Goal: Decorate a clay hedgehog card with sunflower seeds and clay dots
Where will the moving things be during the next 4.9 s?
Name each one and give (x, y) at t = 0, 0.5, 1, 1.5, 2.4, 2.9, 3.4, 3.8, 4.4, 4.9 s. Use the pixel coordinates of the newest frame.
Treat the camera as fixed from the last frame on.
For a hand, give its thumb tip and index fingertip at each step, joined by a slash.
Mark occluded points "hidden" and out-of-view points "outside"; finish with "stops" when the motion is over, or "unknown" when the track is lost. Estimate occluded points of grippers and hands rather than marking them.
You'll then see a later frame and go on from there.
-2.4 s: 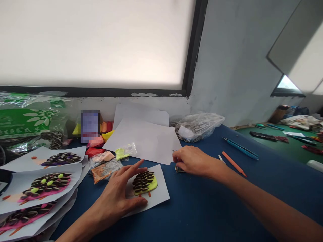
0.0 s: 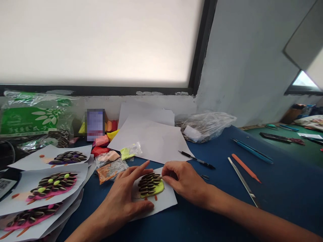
left hand: (148, 199)/(150, 162) (148, 199)/(151, 163) (147, 198)/(150, 162) (147, 198)/(150, 162) (144, 200)/(150, 163) (148, 199)/(152, 163) (147, 199)/(150, 163) (147, 199)/(150, 163) (146, 200)/(151, 166) (143, 203)/(151, 166)
right hand: (166, 177)/(164, 181) (166, 176)/(163, 181) (165, 177)/(165, 184) (165, 177)/(162, 182) (172, 172)/(168, 176) (190, 166)/(189, 170) (194, 171)/(191, 174) (205, 169)/(200, 172) (178, 174)/(174, 178) (168, 179)/(164, 183)

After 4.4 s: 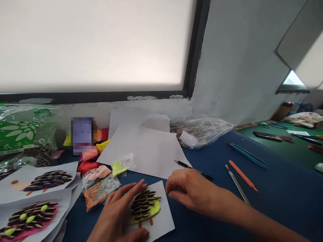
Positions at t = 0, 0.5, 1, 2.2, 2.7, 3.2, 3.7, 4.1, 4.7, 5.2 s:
striped sunflower seed: hidden hidden hidden hidden hidden hidden (175, 175) (172, 178) (170, 181) (169, 183)
right hand: (174, 192)/(169, 197) (163, 198)/(160, 203) (163, 198)/(160, 205) (162, 197)/(161, 207) (165, 199)/(163, 208) (178, 170)/(175, 174) (178, 175)/(176, 177) (174, 179)/(171, 183) (172, 186)/(170, 189) (172, 186)/(170, 189)

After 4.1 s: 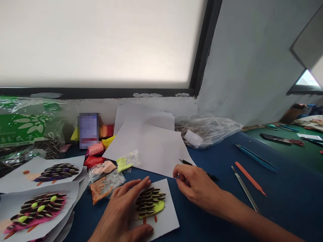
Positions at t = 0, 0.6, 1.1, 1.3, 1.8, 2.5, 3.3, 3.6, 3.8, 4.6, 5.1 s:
striped sunflower seed: (177, 177) (175, 180) (174, 182) (160, 202) (161, 202) (158, 202) hidden hidden hidden hidden hidden
striped sunflower seed: hidden hidden hidden hidden (185, 183) (185, 183) (185, 183) (186, 184) (186, 185) (173, 194) (177, 193)
right hand: (179, 178)/(176, 182) (177, 186)/(175, 188) (177, 185)/(175, 188) (169, 201)/(167, 208) (167, 200)/(167, 211) (164, 202)/(163, 209) (163, 203)/(162, 208) (180, 182)/(179, 191) (190, 178)/(188, 186) (179, 191)/(178, 197) (183, 191)/(181, 198)

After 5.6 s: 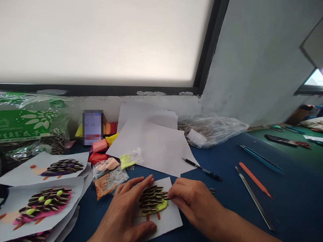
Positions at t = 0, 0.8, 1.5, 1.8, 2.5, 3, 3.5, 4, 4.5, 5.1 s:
striped sunflower seed: hidden hidden hidden hidden hidden (201, 203) (201, 203) (201, 203) (193, 200) (185, 196)
right hand: (172, 195)/(167, 202) (172, 197)/(171, 206) (174, 197)/(173, 202) (198, 185)/(194, 191) (219, 192)/(207, 198) (193, 180)/(191, 185) (202, 198)/(198, 204) (202, 194)/(192, 200) (200, 203)/(196, 210) (186, 189)/(186, 193)

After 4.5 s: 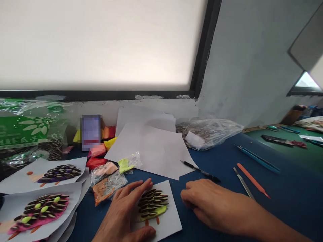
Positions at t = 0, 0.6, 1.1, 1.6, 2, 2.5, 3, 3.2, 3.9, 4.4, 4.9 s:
striped sunflower seed: (190, 200) (182, 197) (173, 202) (161, 209) (156, 213) (157, 212) (157, 211) (156, 212) hidden hidden hidden
right hand: (199, 205)/(195, 212) (185, 190)/(184, 195) (187, 191)/(184, 197) (168, 204)/(164, 211) (169, 206)/(163, 217) (169, 206)/(165, 217) (168, 207)/(164, 216) (169, 208)/(166, 218) (167, 211)/(165, 217) (169, 198)/(168, 207) (174, 181)/(173, 190)

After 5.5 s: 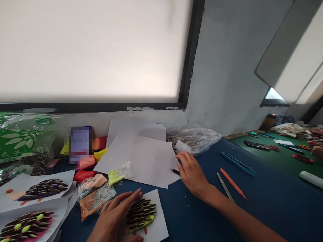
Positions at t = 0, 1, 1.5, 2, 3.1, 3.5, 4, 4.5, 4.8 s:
clear plastic bag of sunflower seeds: (195, 141) (191, 145) (195, 144) (188, 147) stops
handful of sunflower seeds: hidden hidden hidden hidden (178, 187) (175, 191) (175, 191) (176, 194) (172, 191)
right hand: (179, 162)/(174, 156) (194, 146)/(197, 135) (178, 159)/(172, 161) (191, 157)/(186, 147) (175, 181)/(169, 185) (176, 179)/(169, 184) (183, 189)/(182, 191) (180, 188)/(177, 191) (177, 188)/(172, 192)

